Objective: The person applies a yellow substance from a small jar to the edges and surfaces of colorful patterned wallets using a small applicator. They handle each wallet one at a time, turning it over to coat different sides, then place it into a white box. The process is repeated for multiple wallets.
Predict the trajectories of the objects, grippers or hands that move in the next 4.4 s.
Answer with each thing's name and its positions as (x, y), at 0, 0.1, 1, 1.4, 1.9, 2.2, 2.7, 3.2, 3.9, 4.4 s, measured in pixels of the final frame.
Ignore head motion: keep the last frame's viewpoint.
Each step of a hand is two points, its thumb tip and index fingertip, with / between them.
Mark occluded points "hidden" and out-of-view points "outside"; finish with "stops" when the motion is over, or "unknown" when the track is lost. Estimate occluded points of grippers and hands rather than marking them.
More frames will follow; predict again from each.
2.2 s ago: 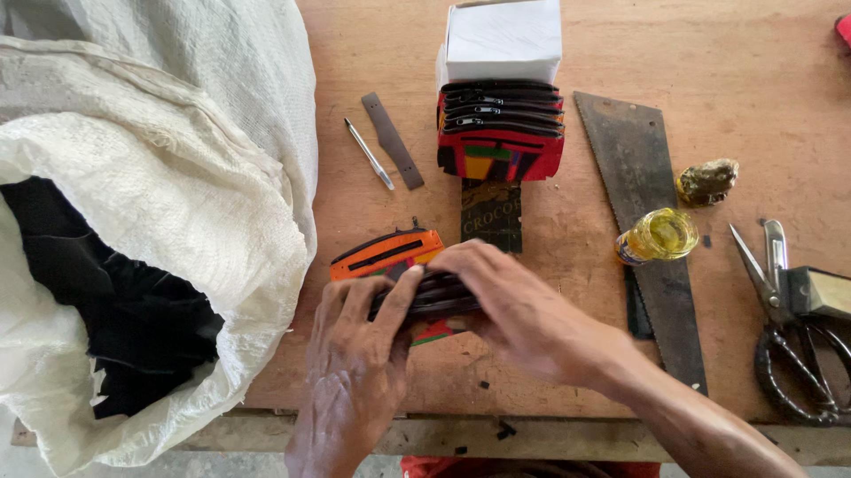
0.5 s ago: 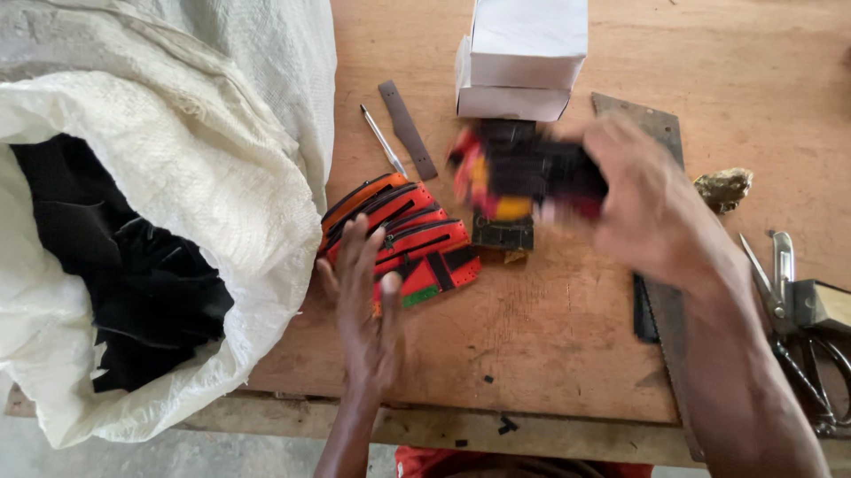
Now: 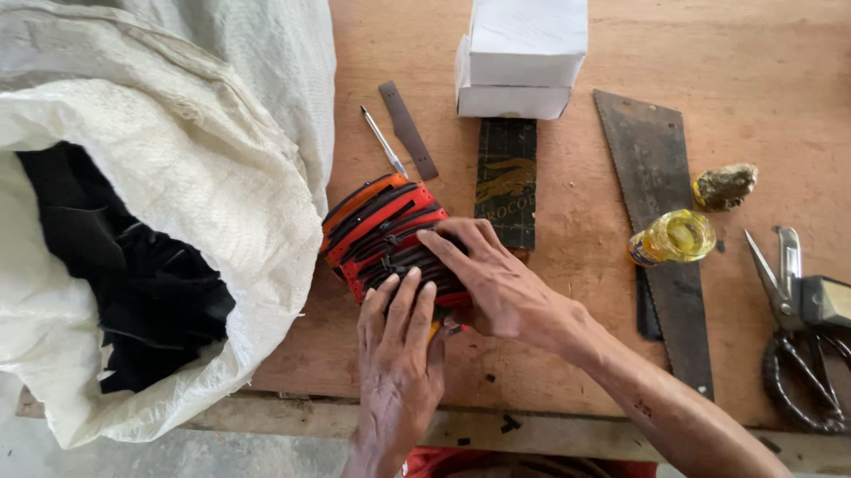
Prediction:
small glass jar of yellow glue: (673, 238) (673, 238) (673, 238) (673, 238) (673, 238) (673, 238) (673, 238) (673, 238) (673, 225) (709, 228)
rusty saw blade: (660, 215) (660, 215) (660, 215) (660, 215) (660, 215) (660, 215) (660, 215) (667, 215) (648, 221) (676, 206)
left hand: (444, 327)/(430, 281) (438, 327)/(430, 277) (572, 225)/(522, 163) (537, 213)/(506, 167) (545, 205)/(516, 170) (547, 207)/(521, 171) (562, 208)/(531, 167) (686, 282)/(655, 212) (678, 254)/(665, 207) (698, 254)/(695, 216)
right hand: (459, 317)/(424, 226) (460, 332)/(433, 229) (714, 259)/(811, 148) (621, 187)/(613, 137) (603, 185)/(591, 136) (604, 185)/(593, 135) (688, 139)/(692, 96) (696, 377)/(733, 304) (662, 375)/(702, 314) (667, 363)/(704, 318)

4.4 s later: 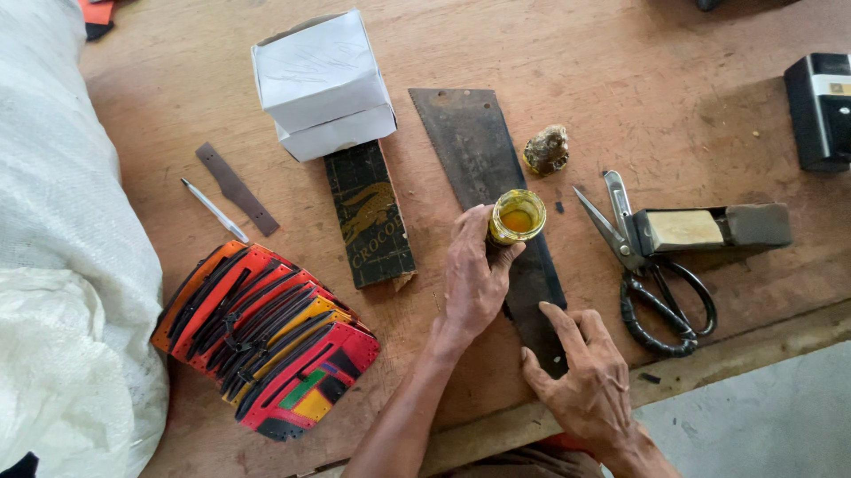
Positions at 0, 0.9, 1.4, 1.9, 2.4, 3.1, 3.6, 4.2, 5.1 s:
pink patchwork wallet: (311, 385) (311, 385) (327, 378) (373, 392) (397, 394) (389, 375) (378, 371) (358, 392) (382, 354)
small glass jar of yellow glue: (515, 219) (501, 232) (507, 230) (443, 310) (440, 307) (440, 307) (440, 307) (440, 275) (438, 277)
rusty saw blade: (495, 199) (475, 244) (425, 291) stops
left hand: (521, 243)/(504, 209) (459, 352)/(445, 313) (337, 387)/(303, 348) (344, 387)/(316, 366) (382, 383)/(366, 363) (362, 364)/(351, 335) (421, 412)/(316, 335) (353, 452)/(314, 321) (366, 380)/(361, 330)
right hand: (526, 353)/(546, 301) (522, 360)/(537, 306) (491, 255)/(542, 149) (435, 340)/(448, 235) (471, 345)/(445, 293) (485, 358)/(461, 308) (496, 360)/(480, 318) (447, 300)/(465, 214) (415, 441)/(404, 321)

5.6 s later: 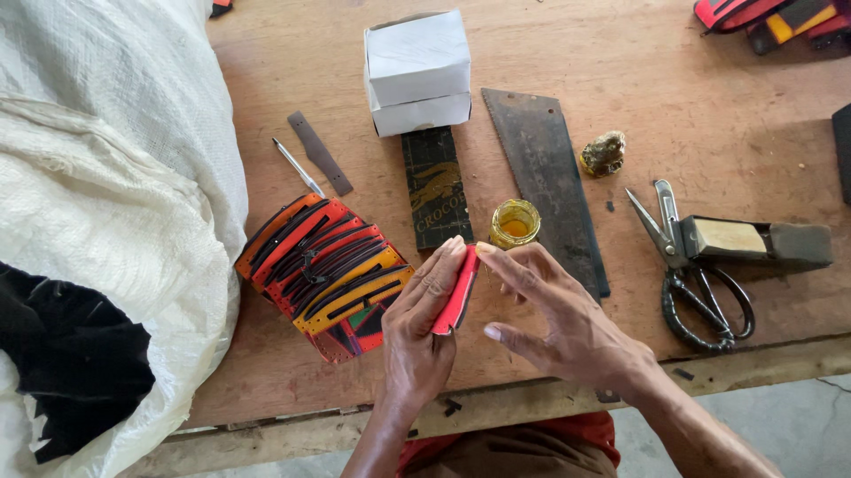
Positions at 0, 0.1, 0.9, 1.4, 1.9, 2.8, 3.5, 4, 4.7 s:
pink patchwork wallet: (455, 291) (454, 290) (441, 286) (446, 286) (445, 285) (466, 272) (467, 266) (469, 263) (471, 271)
left hand: (445, 299)/(461, 246) (444, 301)/(461, 246) (447, 280)/(441, 241) (445, 292)/(445, 243) (448, 284)/(444, 239) (449, 282)/(465, 225) (458, 277)/(465, 222) (461, 273)/(468, 222) (460, 275)/(472, 223)
right hand: (491, 337)/(485, 246) (491, 327)/(484, 243) (548, 281)/(534, 228) (533, 266)/(502, 231) (576, 231)/(592, 188) (499, 353)/(484, 254) (517, 310)/(494, 267) (523, 303)/(500, 266) (514, 303)/(492, 254)

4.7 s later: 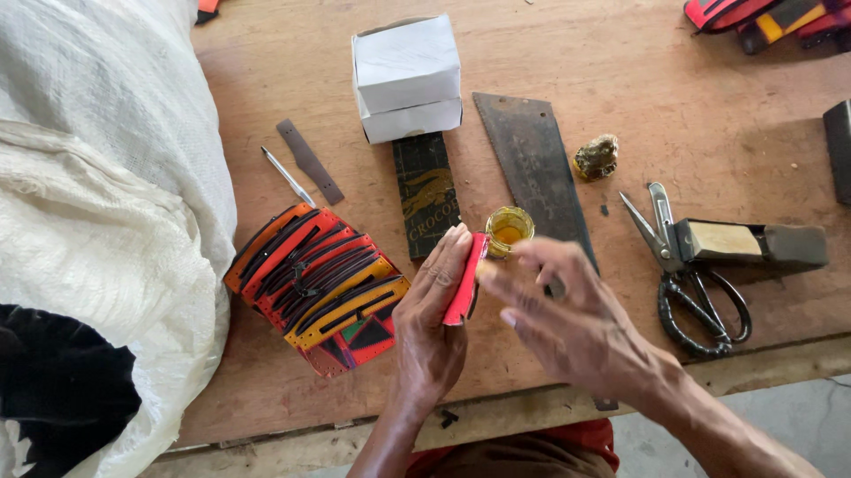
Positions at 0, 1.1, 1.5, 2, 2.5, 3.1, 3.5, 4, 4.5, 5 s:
pink patchwork wallet: (464, 280) (441, 279) (435, 274) (431, 267) (423, 264) (394, 287) (418, 342) (437, 330) (447, 333) (441, 329)
left hand: (452, 284)/(464, 232) (466, 295)/(489, 246) (457, 284)/(482, 236) (452, 283)/(480, 228) (445, 273)/(466, 221) (389, 289)/(373, 261) (427, 309)/(424, 289) (473, 309)/(462, 300) (493, 319)/(495, 300) (487, 314)/(488, 297)
right hand: (507, 311)/(484, 264) (543, 322)/(514, 279) (544, 327)/(510, 279) (551, 319)/(506, 299) (544, 331)/(497, 299) (546, 289)/(524, 240) (527, 278)/(498, 241) (577, 284)/(580, 227) (546, 361)/(511, 277) (546, 351)/(510, 287)

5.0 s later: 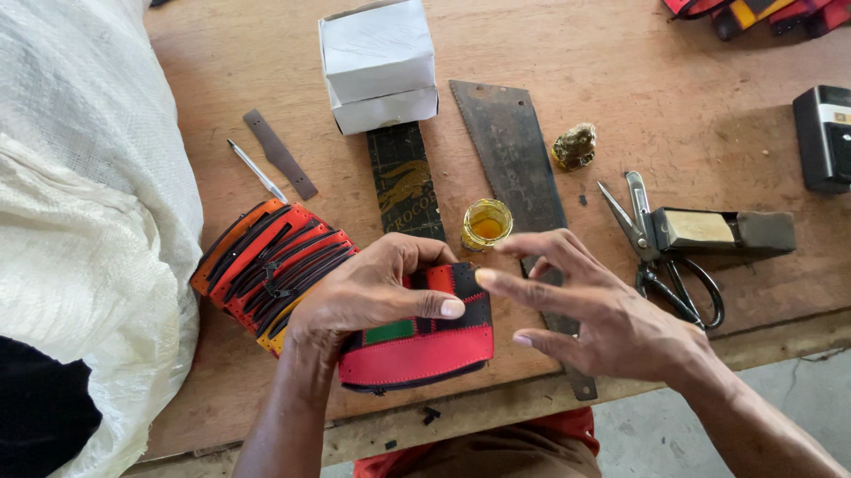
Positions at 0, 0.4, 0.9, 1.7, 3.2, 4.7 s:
pink patchwork wallet: (416, 329) (415, 323) (412, 319) (424, 318) (459, 338) (449, 320)
left hand: (463, 313)/(465, 294) (459, 302)/(461, 282) (456, 293)/(453, 274) (455, 287)/(436, 278) (466, 333)/(465, 304) (447, 327)/(460, 295)
right hand: (524, 348)/(487, 284) (532, 325)/(489, 298) (537, 335)/(491, 304) (510, 359)/(532, 250) (501, 336)/(499, 280) (558, 365)/(518, 300)

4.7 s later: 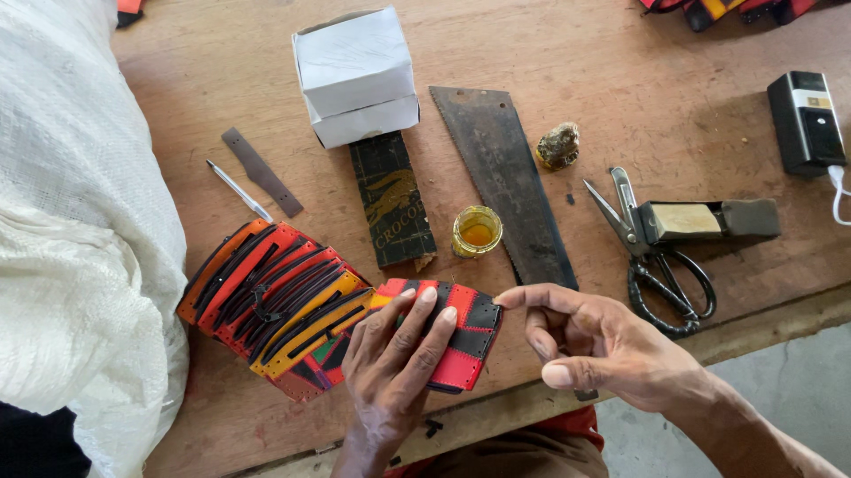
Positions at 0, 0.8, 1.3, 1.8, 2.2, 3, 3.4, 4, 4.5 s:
pink patchwork wallet: (439, 333) (417, 326) (409, 289) (425, 282) (432, 317) (433, 317) (435, 313) (437, 322) (410, 289)
left hand: (438, 340)/(448, 307) (420, 345)/(403, 291) (421, 321)/(412, 279) (417, 295)/(436, 274) (428, 322)/(441, 308) (427, 326)/(443, 310) (428, 321)/(442, 301) (429, 333)/(442, 310) (413, 314)/(424, 285)
right hand: (551, 373)/(507, 306) (510, 272)/(475, 232) (518, 268)/(501, 225) (538, 308)/(530, 210) (517, 369)/(484, 245) (487, 366)/(457, 301) (495, 343)/(473, 298) (482, 340)/(471, 246) (515, 283)/(492, 231)

